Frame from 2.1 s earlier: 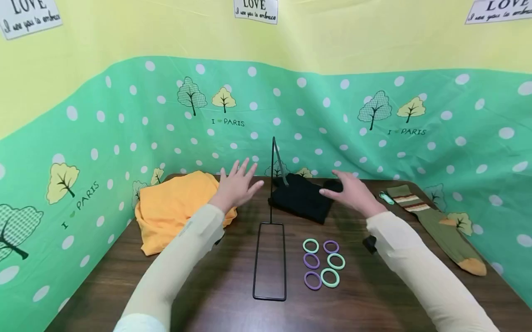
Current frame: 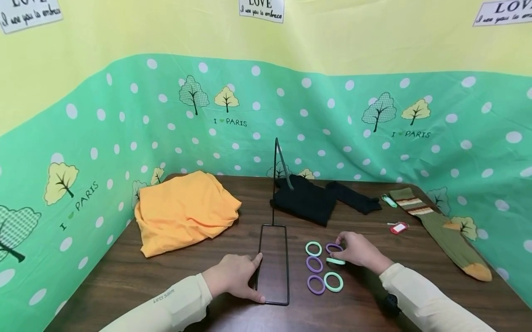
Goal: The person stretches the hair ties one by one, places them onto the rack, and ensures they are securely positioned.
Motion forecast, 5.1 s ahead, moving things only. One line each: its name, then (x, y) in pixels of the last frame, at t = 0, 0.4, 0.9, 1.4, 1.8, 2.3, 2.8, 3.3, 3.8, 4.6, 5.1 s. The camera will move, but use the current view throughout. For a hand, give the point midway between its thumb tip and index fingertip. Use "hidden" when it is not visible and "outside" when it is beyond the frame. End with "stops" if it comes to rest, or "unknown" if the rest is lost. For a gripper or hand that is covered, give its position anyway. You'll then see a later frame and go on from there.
purple hair tie: (334, 248) (329, 237) (313, 225) (290, 184) (286, 169) (282, 163) stops
mint green hair tie: (336, 261) (336, 261) (336, 261) (336, 261) (336, 261) (336, 261) (336, 261) (331, 264) (331, 263) (332, 261) (325, 246)
right hand: (344, 253) (336, 242) (322, 227) (298, 184) (308, 177) (334, 226) (348, 266) (344, 270) (345, 267) (342, 266) (334, 250)

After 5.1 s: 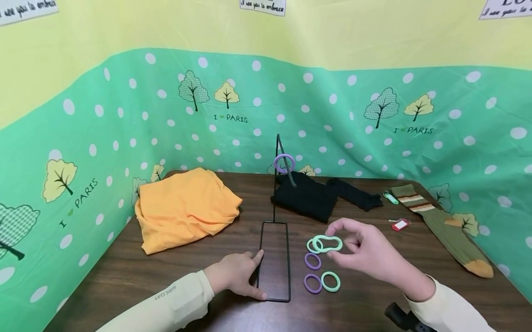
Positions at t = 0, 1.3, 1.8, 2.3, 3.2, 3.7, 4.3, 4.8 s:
mint green hair tie: (327, 243) (284, 162) stops
mint green hair tie: (314, 245) (314, 245) (314, 245) (315, 245) (307, 241) (294, 187) (285, 164) (285, 164)
right hand: (336, 248) (322, 213) (327, 244) (327, 248) (318, 244) (307, 190) (313, 211) (319, 243)

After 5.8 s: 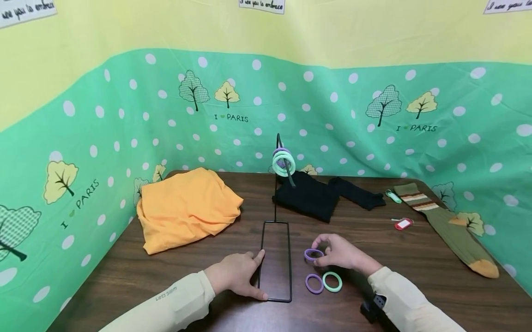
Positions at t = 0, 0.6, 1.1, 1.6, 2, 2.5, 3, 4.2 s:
purple hair tie: (314, 255) (303, 252) (299, 201) (287, 167) stops
purple hair tie: (314, 283) (314, 283) (314, 283) (314, 283) (314, 283) (314, 283) (314, 282) (310, 232)
right hand: (323, 260) (312, 256) (310, 204) (306, 192) (316, 228) (323, 270) (325, 287) (326, 234)

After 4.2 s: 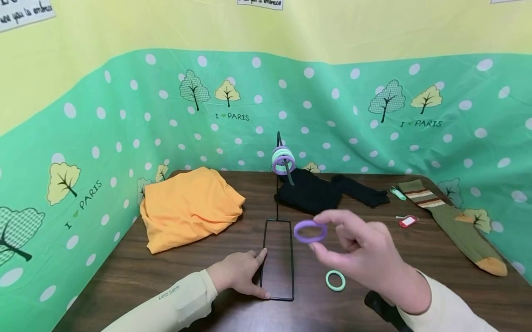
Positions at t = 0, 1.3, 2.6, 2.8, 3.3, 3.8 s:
purple hair tie: (310, 231) (287, 169) stops
mint green hair tie: (335, 280) (335, 280) (335, 280) (333, 280) (330, 278) (314, 266)
right hand: (324, 234) (327, 206) (343, 281) (342, 284) (342, 283) (326, 270)

